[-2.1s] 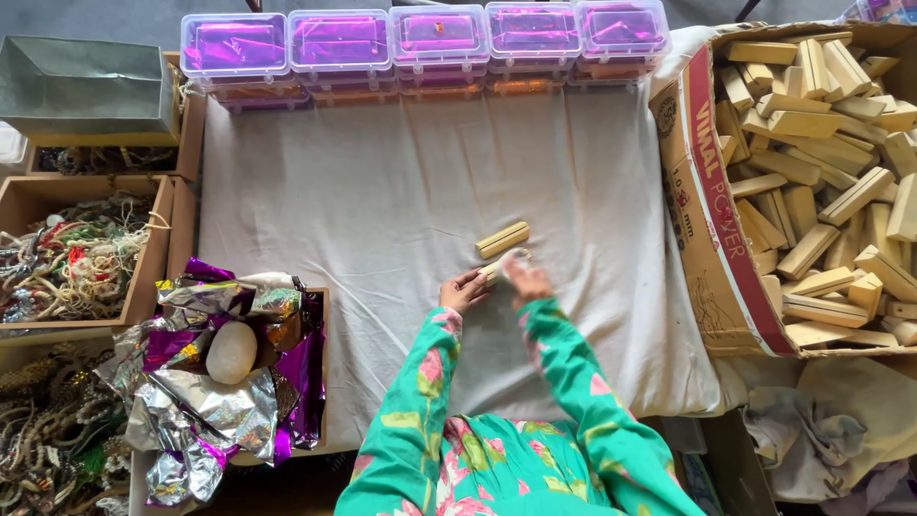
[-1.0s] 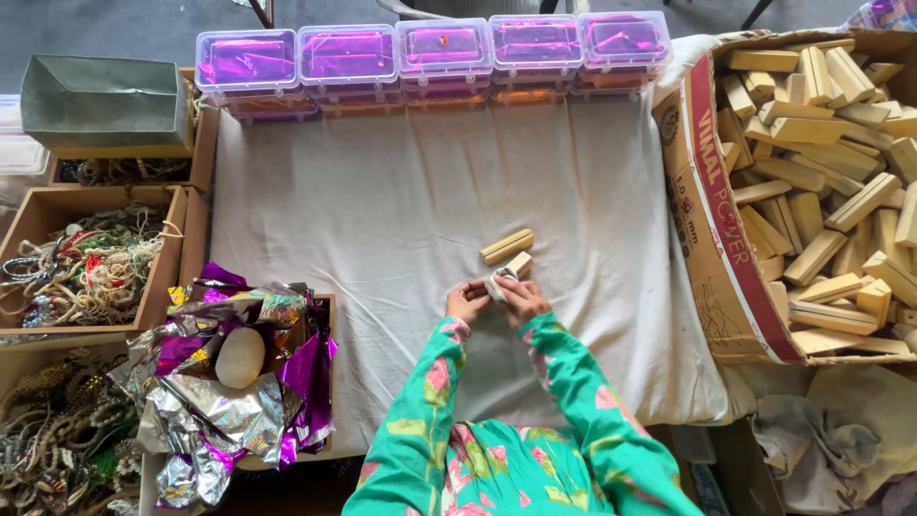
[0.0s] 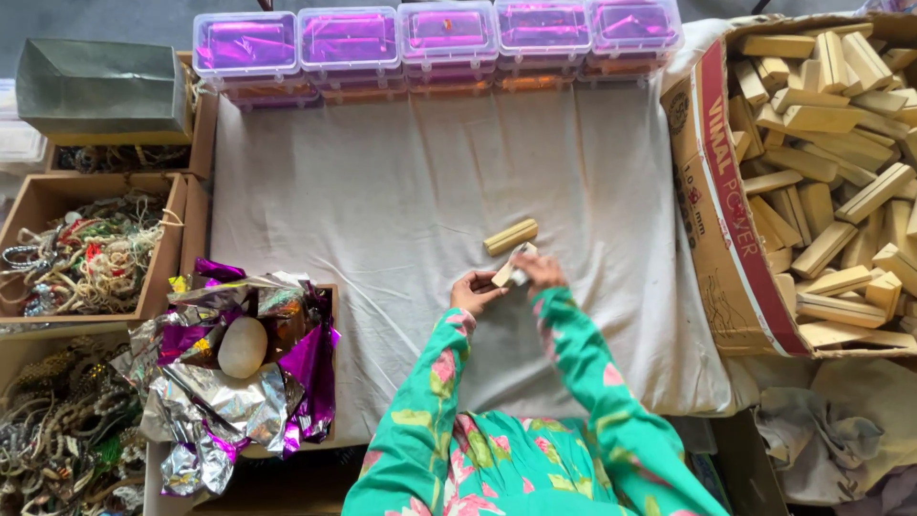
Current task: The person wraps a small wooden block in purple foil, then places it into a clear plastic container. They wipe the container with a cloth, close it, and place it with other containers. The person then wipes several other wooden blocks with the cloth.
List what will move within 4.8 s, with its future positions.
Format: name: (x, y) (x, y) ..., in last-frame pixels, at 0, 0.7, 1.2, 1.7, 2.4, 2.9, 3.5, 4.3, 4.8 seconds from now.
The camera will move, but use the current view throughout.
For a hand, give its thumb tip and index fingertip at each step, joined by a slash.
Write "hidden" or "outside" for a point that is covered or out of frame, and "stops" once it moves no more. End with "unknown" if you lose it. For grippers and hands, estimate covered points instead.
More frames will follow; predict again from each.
small wooden block: (512, 267) (511, 265) (509, 256) (515, 257) (513, 256) (504, 259) (504, 258) (508, 244) (510, 270)
small white wiping cloth: (521, 267) (531, 255) (512, 270) (503, 268) (509, 274) (521, 257) (539, 259) (527, 255) (539, 248)
left hand: (503, 289)/(496, 274) (504, 283)/(496, 268) (486, 266)/(497, 277) (482, 266)/(495, 281) (492, 270)/(501, 283) (489, 269)/(501, 282) (489, 273)/(499, 286) (502, 267)/(510, 286) (492, 271)/(493, 272)
right hand: (530, 274)/(512, 258) (542, 260)/(524, 240) (526, 278)/(513, 253) (519, 285)/(499, 255) (525, 285)/(504, 262) (528, 264)/(509, 248) (537, 257)/(535, 251) (514, 259)/(511, 255) (520, 259)/(533, 251)

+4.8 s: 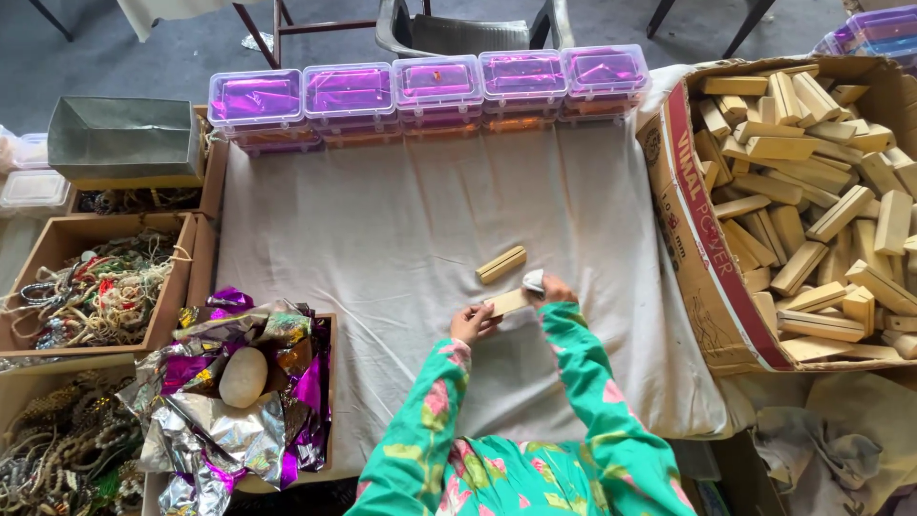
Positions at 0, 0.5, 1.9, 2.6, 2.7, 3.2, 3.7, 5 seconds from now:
small wooden block: (507, 302) (497, 300) (508, 297) (453, 270) (454, 266) (452, 275) stops
small wooden block: (502, 264) (502, 264) (502, 264) (502, 264) (502, 264) (511, 274) (508, 285) (514, 292)
small white wiping cloth: (533, 281) (505, 281) (525, 285) (522, 286) (522, 286) (525, 290) (491, 296) (506, 302)
left hand: (489, 303)/(490, 305) (478, 304)/(490, 303) (486, 307)/(488, 305) (461, 292)/(449, 270) (477, 290)/(464, 264) (495, 286)/(485, 277) (486, 304)/(488, 301) (496, 313)/(490, 301)
right hand: (516, 292)/(528, 283) (515, 292)/(509, 264) (530, 305)/(514, 284) (534, 301)/(519, 282) (535, 302)/(520, 282) (539, 300)/(524, 283) (523, 297)/(509, 278) (522, 318)/(506, 299)

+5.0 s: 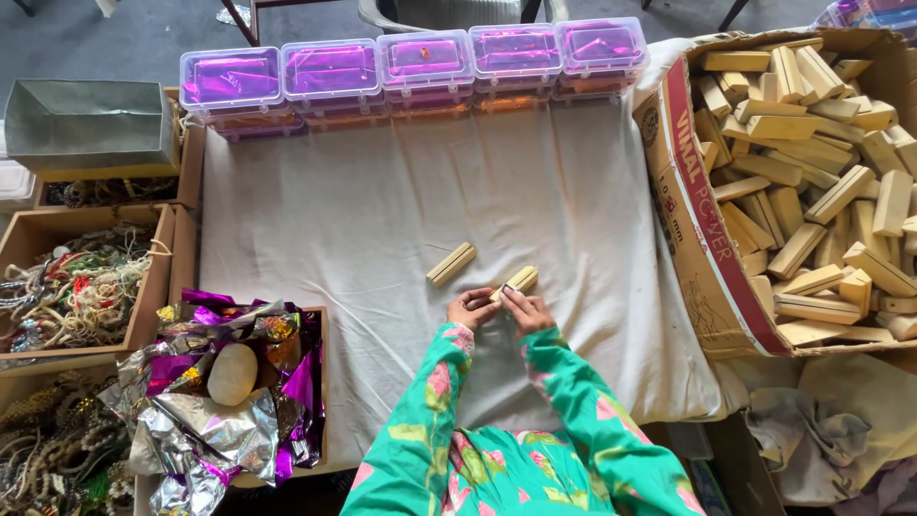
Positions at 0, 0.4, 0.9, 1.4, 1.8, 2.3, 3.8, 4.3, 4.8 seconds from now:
small wooden block: (516, 284) (513, 287) (502, 279) (499, 276) (509, 286) stops
small white wiping cloth: (506, 292) (520, 283) (494, 291) (510, 282) hidden hidden hidden (519, 275) (528, 275)
right hand: (523, 308)/(506, 289) (531, 306)/(514, 284) (511, 308)/(491, 292) (520, 299)/(502, 279) (517, 303)/(498, 285) (524, 291)/(506, 274) (526, 290)/(505, 272) (529, 279)/(513, 261) (536, 280)/(525, 259)

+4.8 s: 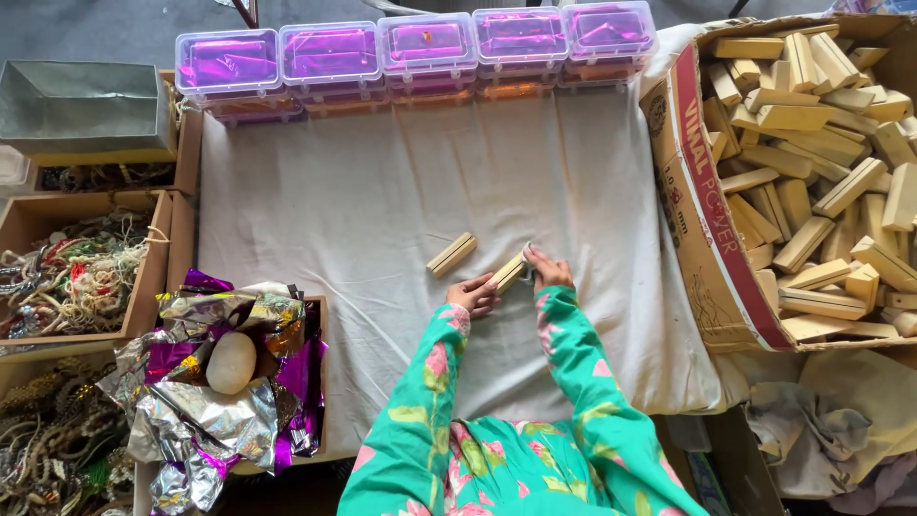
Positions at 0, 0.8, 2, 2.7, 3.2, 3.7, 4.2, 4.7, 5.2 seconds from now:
small wooden block: (509, 271) (511, 271) (489, 253) (504, 267) (516, 271) (515, 280) (507, 273) stops
small white wiping cloth: (527, 264) hidden (538, 265) (506, 280) (493, 285) (529, 274) (525, 265) (522, 256) (530, 258)
left hand: (493, 282)/(493, 275) (495, 283)/(492, 278) (483, 274)/(474, 262) (489, 283)/(485, 272) (494, 302)/(488, 279) (493, 297)/(492, 283) (501, 298)/(486, 275) (502, 299)/(488, 275) (495, 297)/(484, 275)
right hand: (536, 269)/(524, 248) (522, 281)/(504, 268) (547, 271)/(534, 253) (516, 280)/(500, 264) (506, 296)/(492, 283) (535, 294)/(521, 275) (533, 287)/(513, 268) (533, 275)/(516, 257) (521, 285)/(503, 268)

